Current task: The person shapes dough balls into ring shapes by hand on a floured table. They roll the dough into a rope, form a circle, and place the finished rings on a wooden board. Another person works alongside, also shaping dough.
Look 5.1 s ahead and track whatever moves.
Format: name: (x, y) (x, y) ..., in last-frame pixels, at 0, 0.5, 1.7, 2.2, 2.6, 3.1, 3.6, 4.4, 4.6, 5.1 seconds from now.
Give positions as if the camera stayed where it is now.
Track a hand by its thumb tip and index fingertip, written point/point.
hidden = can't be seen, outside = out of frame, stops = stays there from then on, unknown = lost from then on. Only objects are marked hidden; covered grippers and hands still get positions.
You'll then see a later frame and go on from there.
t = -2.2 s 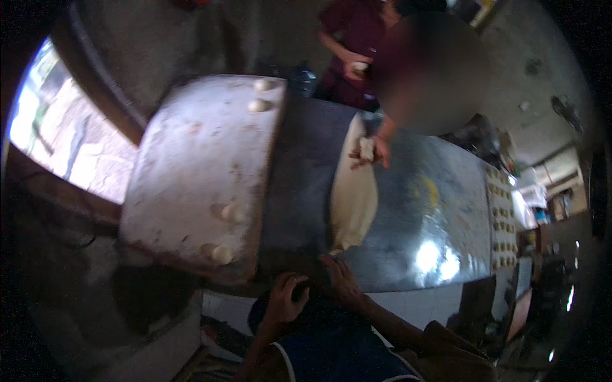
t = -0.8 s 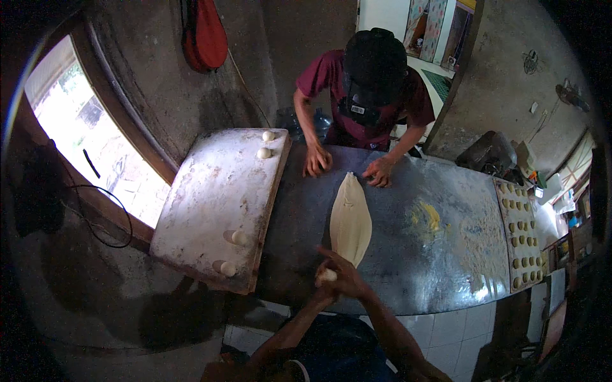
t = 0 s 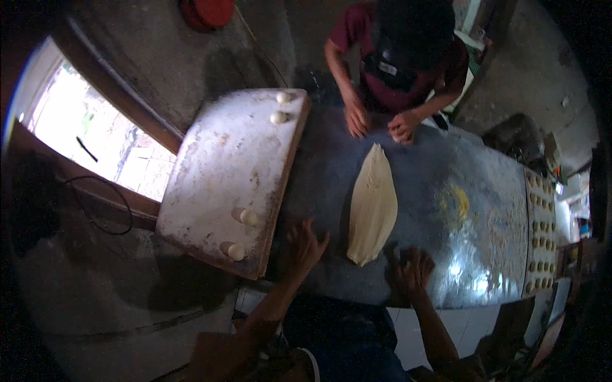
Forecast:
small dough ball: hidden hidden (303, 252) (307, 257) (306, 262) (196, 245) (207, 237) stops
small dough ball: hidden hidden hidden (415, 279) (421, 276) (280, 226) (215, 212) stops
left hand: (324, 232)/(307, 219) (336, 254)/(328, 248) (312, 253)/(305, 248) (310, 268)/(316, 248) (304, 269)/(313, 260) (210, 252)/(186, 232) (272, 292)/(260, 272) (347, 275)/(348, 259) (350, 252)/(352, 255) (352, 272)/(354, 264)
right hand: (393, 264)/(399, 250) (375, 268)/(381, 260) (412, 261)/(422, 256) (410, 272)/(417, 267) (423, 287)/(436, 270) (282, 242)/(269, 205) (261, 268)/(281, 232) (353, 241)/(339, 246) (353, 268)/(360, 262) (340, 270)/(336, 258)

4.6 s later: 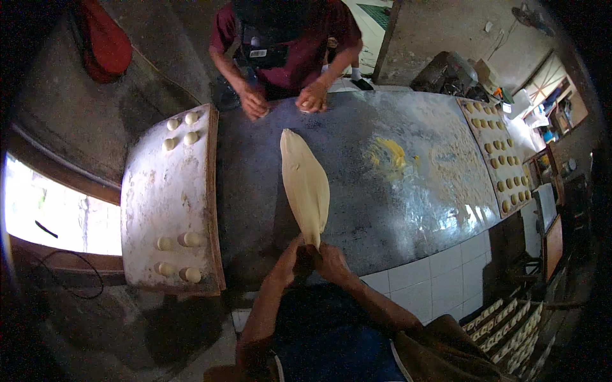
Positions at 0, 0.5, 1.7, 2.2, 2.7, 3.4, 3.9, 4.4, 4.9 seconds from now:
small dough ball: hidden hidden (264, 252) (265, 232) (278, 259) (262, 252) (292, 260) (285, 280) (261, 255)
small dough ball: hidden (299, 254) (373, 245) hidden hidden (373, 242) (381, 233) stops
left hand: (300, 237)/(305, 239) (309, 255)/(310, 248) (264, 247)/(256, 243) (273, 226)/(264, 223) (285, 254)/(276, 254) (270, 252)/(263, 243) (292, 259)/(292, 253) (285, 281)/(282, 271) (265, 247)/(257, 246)
right hand: (309, 252)/(314, 244) (287, 258)/(280, 248) (366, 252)/(372, 240) (347, 226)/(353, 213) (344, 244)/(350, 238) (369, 242)/(374, 237) (298, 272)/(298, 256) (306, 294)/(300, 290) (328, 253)/(331, 221)

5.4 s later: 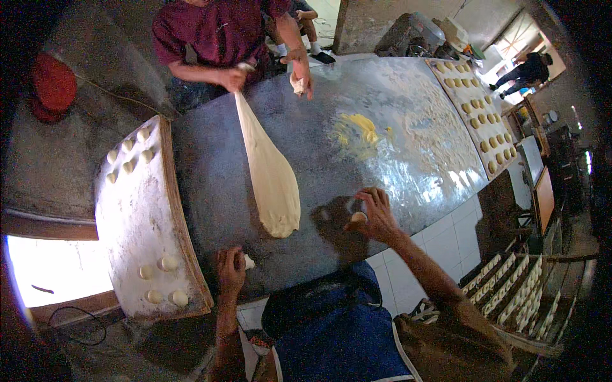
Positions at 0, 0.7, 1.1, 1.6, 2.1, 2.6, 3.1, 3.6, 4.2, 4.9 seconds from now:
small dough ball: (247, 262) (259, 262) (236, 260) (251, 254) (244, 264) (134, 314) (138, 296) stops
small dough ball: (359, 220) hidden hidden hidden (367, 217) (186, 263) (131, 270) stops
left hand: (241, 252)/(237, 247) (261, 254)/(251, 250) (238, 250)/(230, 248) (255, 251)/(247, 248) (252, 269)/(246, 255) (141, 316)/(119, 313) (157, 316)/(135, 320) (177, 322)/(165, 317) (277, 231)/(286, 231) (289, 217)/(297, 226)
right hand: (345, 227)/(356, 195) (328, 242)/(335, 237) (339, 221)/(343, 216) (333, 219)/(340, 209) (357, 220)/(360, 209) (189, 273)/(170, 247) (156, 275)/(135, 255) (151, 282)/(139, 255) (294, 259)/(299, 241) (324, 271)/(321, 266)

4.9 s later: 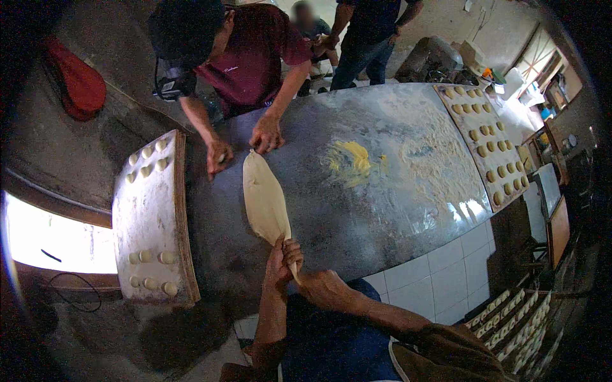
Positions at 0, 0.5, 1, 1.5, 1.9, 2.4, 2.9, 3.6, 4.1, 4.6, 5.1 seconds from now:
small dough ball: hidden hidden (250, 281) (247, 270) (245, 270) (227, 250) (254, 267) (246, 267) (236, 249) (228, 266) (232, 275)
left hand: (279, 234)/(285, 242) (277, 271)/(274, 267) (247, 276)/(244, 268) (255, 264)/(244, 260) (243, 262)/(234, 255) (236, 245)/(228, 244) (255, 260)/(247, 258) (246, 259)/(240, 255) (243, 249)/(235, 249) (238, 273)/(222, 259) (237, 281)/(233, 269)
right hand: (300, 288)/(299, 282) (238, 263)/(243, 263) (308, 269)/(303, 257) (318, 271)/(317, 257) (316, 267)/(317, 253) (309, 239)/(315, 228) (299, 251)/(304, 241) (318, 257)/(322, 248) (318, 235)/(325, 228) (345, 245)/(347, 240) (347, 252)/(347, 240)

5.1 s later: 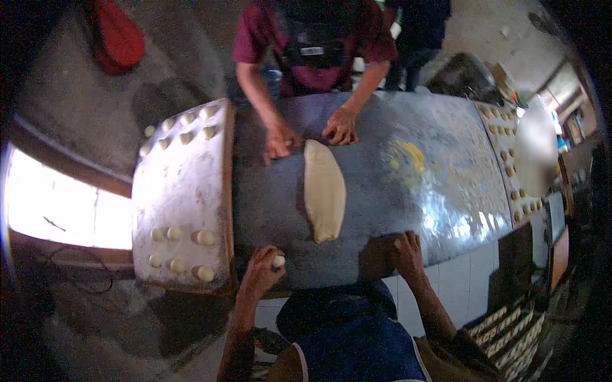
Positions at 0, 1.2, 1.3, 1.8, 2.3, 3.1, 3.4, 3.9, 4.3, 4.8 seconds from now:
small dough ball: (277, 261) (140, 259) stops
small dough ball: (398, 244) (138, 232) stops
small dough ball: hidden hidden hidden hidden hidden (372, 281) (345, 266) (312, 246) (294, 234) (292, 263)
left hand: (283, 267)/(281, 254) (269, 296)/(257, 284) (307, 266)/(295, 243) (328, 247)/(323, 229) (338, 222)/(341, 229) (366, 270)/(366, 254) (280, 242)/(268, 232) (297, 225)/(285, 221) (302, 234)/(292, 232) (292, 254)/(285, 249)
right hand: (394, 249)/(398, 237) (282, 264)/(279, 250) (334, 278)/(336, 266) (329, 244)/(327, 238) (341, 290)/(337, 276) (306, 251)/(305, 242) (380, 248)/(383, 230) (358, 235)/(366, 220) (349, 235)/(358, 223) (368, 258)/(370, 247)

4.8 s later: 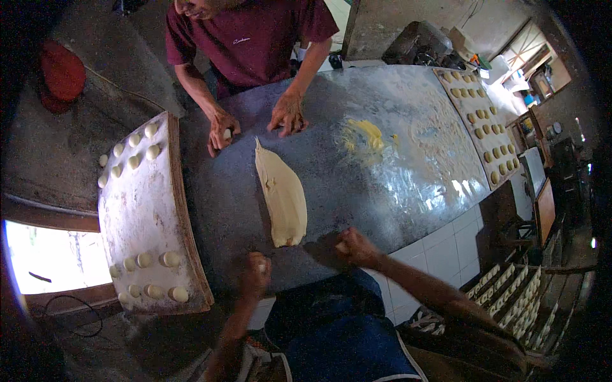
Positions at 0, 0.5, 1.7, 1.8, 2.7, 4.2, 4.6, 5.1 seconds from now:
small dough ball: (262, 267) (245, 250) (172, 278) (126, 247) (137, 218) stops
small dough ball: (341, 247) hidden (354, 231) (284, 223) (132, 189) stops
left hand: (262, 257)/(254, 254) (253, 243)/(245, 243) (182, 272)/(167, 256) (138, 248)/(111, 235) (247, 306)/(245, 300) (305, 252)/(302, 246) (342, 291)/(342, 276) (260, 234)/(246, 229)
right hand: (339, 246)/(338, 235) (332, 221)/(336, 209) (351, 239)/(349, 229) (281, 231)/(274, 219) (314, 237)/(318, 218) (266, 243)/(261, 242) (266, 245)/(263, 240) (311, 229)/(317, 210)

